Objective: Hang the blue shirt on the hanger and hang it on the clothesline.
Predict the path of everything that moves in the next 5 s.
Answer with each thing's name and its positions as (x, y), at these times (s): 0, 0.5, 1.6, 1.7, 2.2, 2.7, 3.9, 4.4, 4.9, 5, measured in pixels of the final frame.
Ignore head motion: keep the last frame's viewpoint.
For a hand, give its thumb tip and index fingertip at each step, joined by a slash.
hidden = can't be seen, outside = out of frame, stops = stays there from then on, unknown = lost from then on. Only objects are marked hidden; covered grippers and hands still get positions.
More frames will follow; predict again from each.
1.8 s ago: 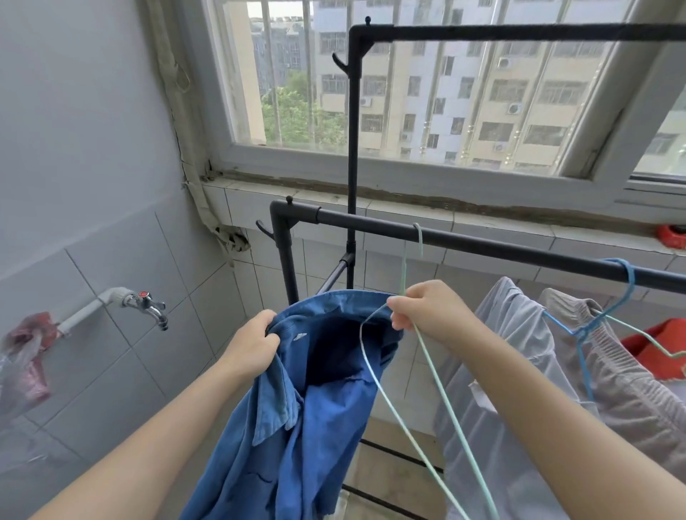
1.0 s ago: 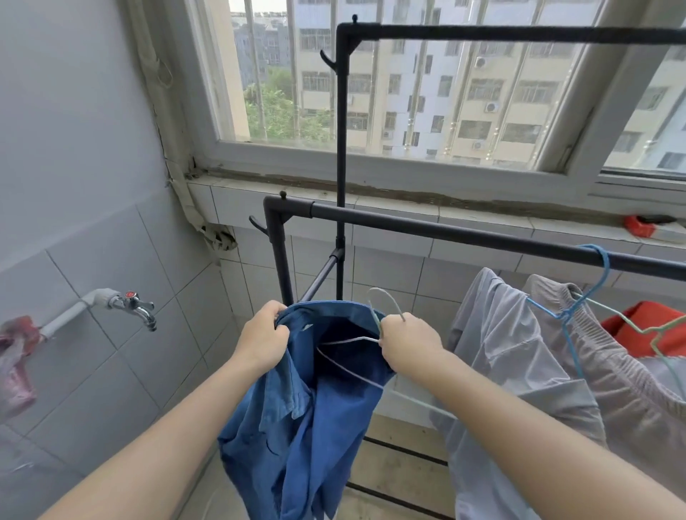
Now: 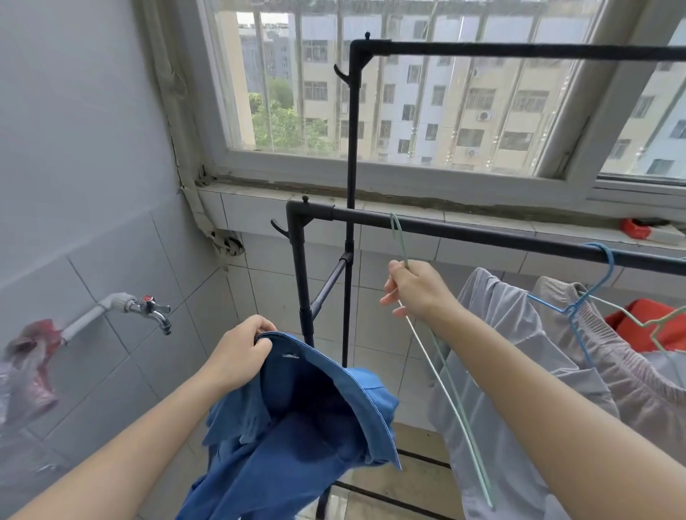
blue collared shirt: (295, 434) (316, 424) (332, 414) (335, 413) (342, 411) (356, 403) (330, 411) (369, 393) (386, 395) (383, 395)
pale green wire hanger: (413, 306) (421, 312) (383, 339) (380, 338) (386, 321) (382, 325) (351, 315) (373, 276) (388, 283) (385, 287)
left hand: (261, 339)/(277, 336) (267, 319)/(277, 327) (309, 329)/(321, 335) (316, 354)/(319, 344) (293, 362)/(289, 352) (324, 391)/(328, 370) (323, 367)/(303, 371) (345, 364)/(331, 362) (361, 371)/(348, 372) (358, 356)/(343, 365)
right hand: (393, 259)/(388, 285) (383, 262)/(401, 290) (396, 269)/(382, 295) (403, 263)/(389, 287) (419, 253)/(403, 271) (418, 255)/(403, 271) (353, 282)/(347, 305) (370, 247)/(362, 269) (387, 255)/(381, 258) (381, 273)/(375, 260)

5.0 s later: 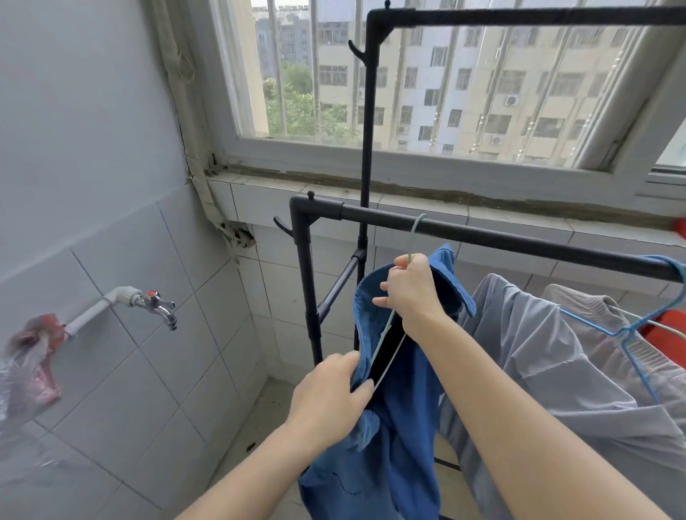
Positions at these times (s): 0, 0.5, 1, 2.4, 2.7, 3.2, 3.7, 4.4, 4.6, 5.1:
blue collared shirt: (394, 418) (381, 393) (384, 386) (367, 390) (364, 399) (360, 387) (360, 359) (415, 386) (365, 387) (409, 404)
pale green wire hanger: (400, 295) (401, 265) (407, 278) (375, 276) (384, 282) (385, 275) stops
left hand: (367, 371)/(350, 381) (387, 280)/(370, 303) (368, 291)/(356, 299) (314, 292)/(313, 305) (316, 303)/(310, 320) (313, 327)/(303, 297) (415, 322)/(418, 317) (412, 330)/(411, 336) (439, 369)/(416, 364) (403, 341)/(392, 341)
right hand: (396, 278)/(390, 263) (396, 272)/(398, 277) (431, 273)/(431, 260) (437, 250)/(441, 252) (441, 256)/(442, 270) (418, 311)/(415, 318) (464, 320)/(437, 324) (462, 351)/(475, 364) (463, 361)/(471, 365) (472, 351)/(465, 336)

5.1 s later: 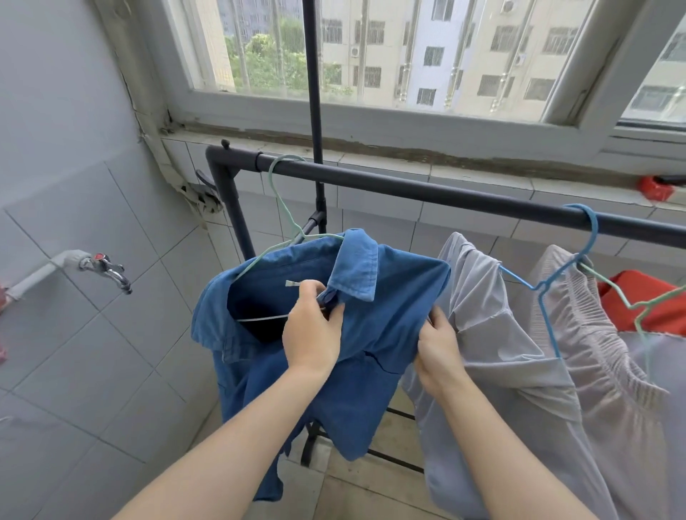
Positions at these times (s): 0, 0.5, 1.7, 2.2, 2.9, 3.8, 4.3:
blue collared shirt: (343, 359) (327, 350) (326, 336) (324, 330) (312, 314) (339, 356) (341, 341)
left hand: (341, 299)/(326, 298) (289, 358)/(302, 351) (306, 326)/(308, 327) (300, 297)/(301, 280) (290, 300)/(313, 278) (373, 321)/(373, 267) (360, 327)/(363, 287)
right hand: (411, 309)/(406, 294) (380, 307)/(423, 279) (326, 368)/(321, 366) (364, 316)/(358, 313) (336, 259)/(353, 252) (385, 317)/(392, 286) (368, 312)/(386, 283)

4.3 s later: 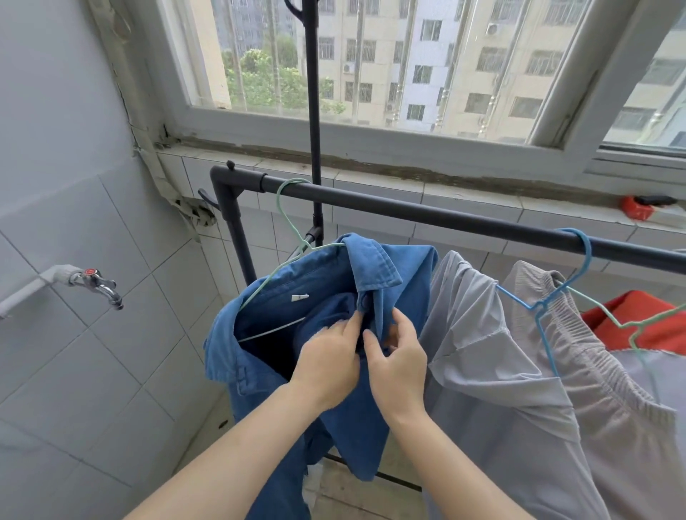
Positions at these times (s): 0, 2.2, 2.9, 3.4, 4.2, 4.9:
blue collared shirt: (338, 359) (302, 406) (297, 388) (308, 382) (313, 377) (305, 380)
left hand: (357, 344)/(359, 305) (368, 381)/(351, 357) (314, 343)/(334, 340) (293, 325)/(305, 327) (303, 338)/(348, 318) (297, 327)/(314, 322)
right hand: (365, 330)/(383, 301) (350, 363)/(333, 350) (405, 372)/(396, 360) (404, 364)/(411, 372) (389, 356)/(377, 368) (397, 334)/(384, 328)

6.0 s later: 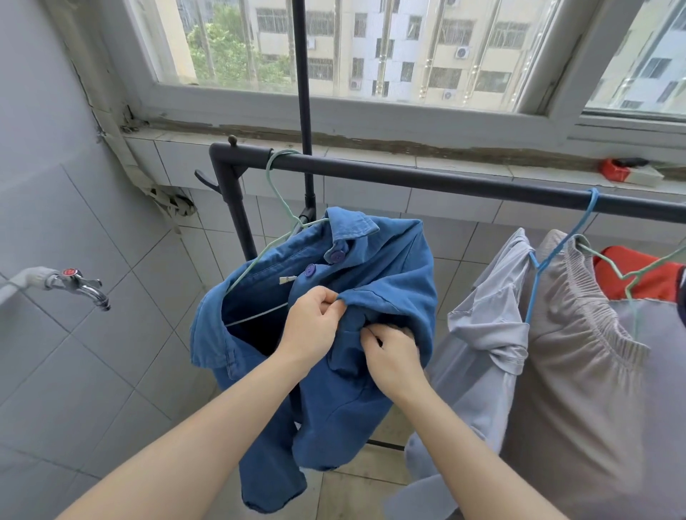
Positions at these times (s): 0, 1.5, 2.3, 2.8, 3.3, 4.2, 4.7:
blue collared shirt: (327, 365) (337, 353) (351, 353) (352, 356) (351, 346) (309, 322) (295, 343)
left hand: (343, 295)/(347, 303) (372, 293)/(374, 305) (396, 279)/(374, 304) (359, 305)/(343, 293) (317, 289)/(315, 288) (308, 290)/(306, 297) (292, 294)/(289, 306)
right hand: (364, 328)/(360, 354) (381, 354)/(384, 341) (416, 316)/(407, 318) (408, 309)/(406, 316) (494, 265)/(486, 268) (406, 364)/(411, 343) (372, 362)/(376, 360)

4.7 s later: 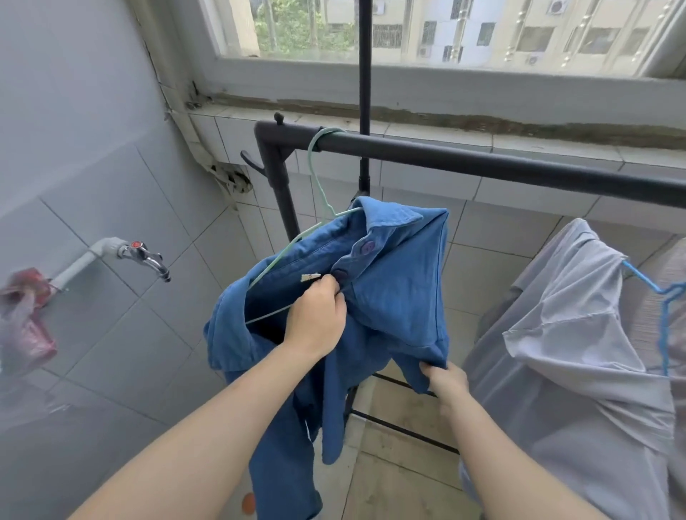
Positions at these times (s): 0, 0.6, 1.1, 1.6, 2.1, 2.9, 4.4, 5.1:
blue collared shirt: (338, 338) (359, 317) (361, 331) (366, 331) (370, 334) (353, 331) (372, 356) (379, 374)
left hand: (337, 288)/(334, 301) (402, 331)/(402, 349) (404, 325)/(422, 328) (391, 358)/(399, 367) (451, 353)/(451, 364) (419, 372)/(427, 377) (410, 380)/(410, 384) (425, 475)/(427, 453)
right hand: (419, 367)/(424, 365) (434, 299)/(439, 315) (438, 354)/(437, 343) (487, 318)/(493, 329) (454, 369)/(454, 371) (438, 365)/(422, 360) outside outside

